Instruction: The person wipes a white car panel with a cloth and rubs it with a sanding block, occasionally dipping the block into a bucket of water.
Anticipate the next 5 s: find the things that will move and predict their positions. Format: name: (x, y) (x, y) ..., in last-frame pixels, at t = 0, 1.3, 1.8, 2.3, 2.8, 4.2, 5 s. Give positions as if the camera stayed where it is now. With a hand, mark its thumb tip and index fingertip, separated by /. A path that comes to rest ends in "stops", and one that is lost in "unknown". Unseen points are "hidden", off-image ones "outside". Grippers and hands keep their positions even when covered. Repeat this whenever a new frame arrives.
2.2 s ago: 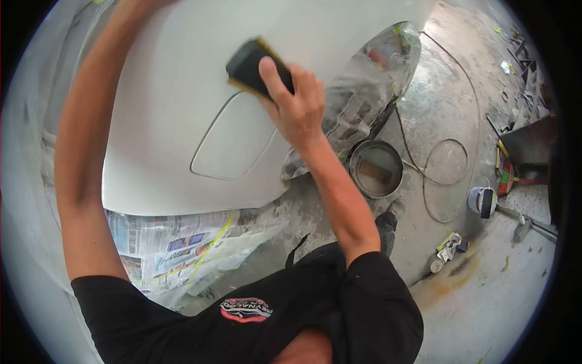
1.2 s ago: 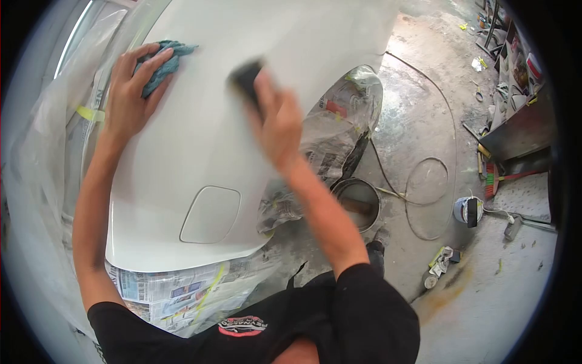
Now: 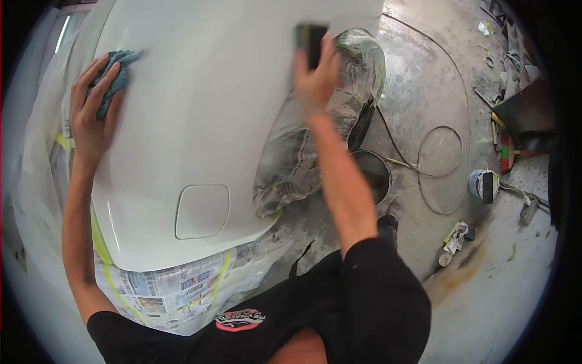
black sanding block: (312, 43) (298, 22) (226, 85) (269, 60) (322, 11) (418, 184) (448, 217)
teal cloth: (114, 78) (115, 77) (113, 81) (112, 82) (111, 80) (111, 132) (191, 53)
left hand: (113, 89)/(117, 63) (114, 89)/(118, 62) (113, 89)/(113, 64) (113, 88)/(112, 62) (114, 86)/(112, 64) (122, 147)/(118, 126) (220, 57)/(225, 31)
right hand: (297, 53)/(328, 35) (290, 36)/(313, 9) (236, 102)/(233, 83) (265, 77)/(282, 53) (307, 18)/(336, 6) (410, 188)/(421, 175) (425, 293)/(436, 292)

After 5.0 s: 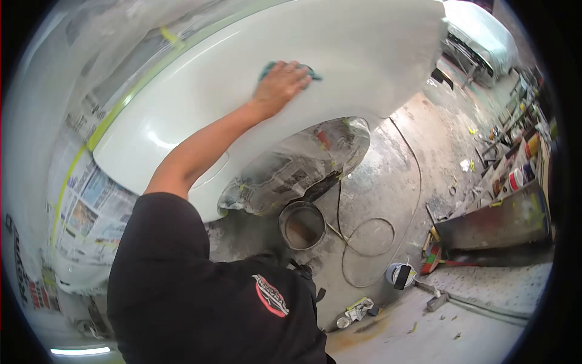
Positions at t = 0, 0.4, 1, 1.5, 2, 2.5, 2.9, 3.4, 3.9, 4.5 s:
black sanding block: (361, 272) (368, 288) (354, 299) (342, 308) (343, 295) (367, 292) (383, 292) (398, 273) (413, 252) hidden
teal cloth: (284, 73) (150, 135) (264, 31) (127, 126) (125, 178) (206, 109) (287, 82) (273, 127) (161, 157) (271, 225)
left hand: (294, 88)/(308, 78) (162, 141)/(147, 125) (281, 32)/(280, 15) (140, 132)/(123, 120) (140, 177)/(118, 174) (214, 117)/(208, 99) (291, 93)/(301, 79) (288, 139)/(299, 131) (174, 165)/(155, 153) (270, 217)/(266, 219)
right hand: (322, 330)/(332, 334) (361, 288)/(373, 288) (333, 315)/(345, 318) (334, 305)/(348, 306) (332, 294)/(349, 292) (359, 291)/(372, 291) (377, 293)/(386, 295) (381, 306)/(390, 307) (404, 257)/(414, 252) (374, 301)/(383, 301)

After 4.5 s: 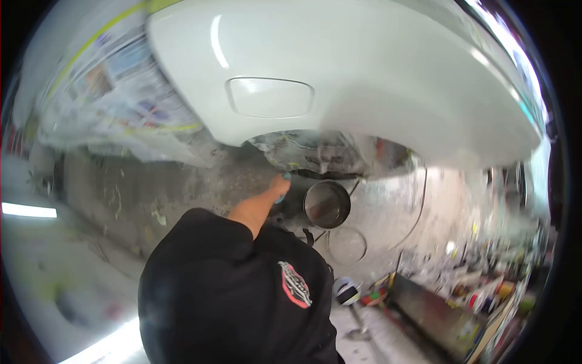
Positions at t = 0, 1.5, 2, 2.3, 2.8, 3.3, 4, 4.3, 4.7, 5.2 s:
black sanding block: hidden (291, 230) (323, 226) (355, 204) (401, 145) (422, 154) (423, 153) (405, 138) (413, 147) (395, 141)
teal cloth: (284, 187) (315, 219) (384, 157) (386, 45) (455, 69) (454, 64) (452, 59) (456, 65) stops
left hand: (288, 179)/(282, 177) (318, 220)/(320, 217) (382, 162)/(383, 156) (375, 51)/(407, 39) (458, 82)/(471, 78) (451, 79)/(468, 79) (449, 63)/(469, 70) (450, 67)/(470, 75) stops
right hand: (322, 305)/(327, 309) (291, 227)/(292, 230) (323, 223)/(323, 223) (352, 202)/(357, 201) (387, 140)/(411, 155) (420, 145)/(428, 161) (417, 145)/(431, 162) (397, 134)/(417, 150) (403, 139)/(419, 158) (390, 137)/(408, 152)

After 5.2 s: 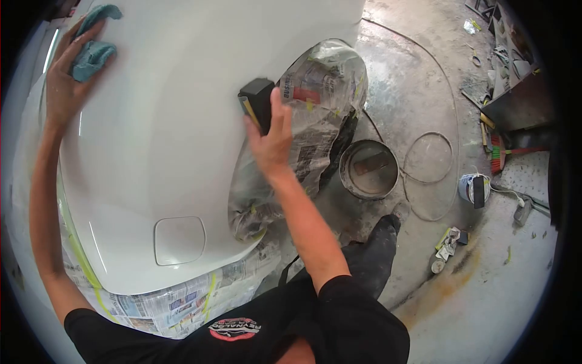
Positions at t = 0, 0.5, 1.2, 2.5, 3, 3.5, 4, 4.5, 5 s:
black sanding block: (258, 103) (274, 70) (280, 63) hidden hidden hidden (248, 124) (272, 83) (286, 54)
right hand: (251, 108)/(282, 81) (263, 84)/(293, 58) (267, 73)/(300, 51) unknown

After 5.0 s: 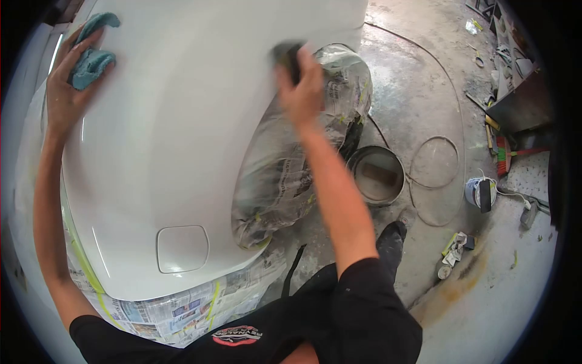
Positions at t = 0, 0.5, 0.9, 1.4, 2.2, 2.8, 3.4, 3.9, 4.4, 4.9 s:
black sanding block: (288, 60) (311, 34) (268, 59) (314, 42) (234, 159) (245, 149) hidden hidden hidden (227, 165)
right hand: (270, 76)/(298, 52) (287, 48)/(315, 30) (263, 75)/(283, 50) (294, 52)/(322, 37) (229, 171)/(244, 151) (237, 159)/(258, 139) unknown

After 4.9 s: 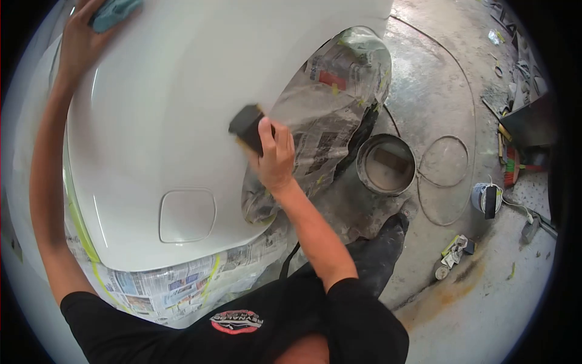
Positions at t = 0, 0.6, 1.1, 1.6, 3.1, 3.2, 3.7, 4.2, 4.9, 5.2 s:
black sanding block: (248, 127) (289, 44) (313, 44) (324, 35) (356, 8) (321, 28) (298, 51) (236, 152) (318, 54) (255, 132)
left hand: (134, 6)/outside (128, 10)/outside (129, 9)/outside (129, 5)/outside (126, 9)/outside (127, 9)/outside (125, 9)/outside (129, 7)/outside outside (127, 7)/outside
right hand: (246, 125)/(265, 104) (283, 53)/(311, 29) (298, 53)/(333, 33) (306, 44)/(338, 28) (336, 9)/(365, 6) (311, 29)/(344, 14) (294, 52)/(328, 32) (246, 140)/(251, 124) (297, 64)/(330, 47) (251, 129)/(277, 106)

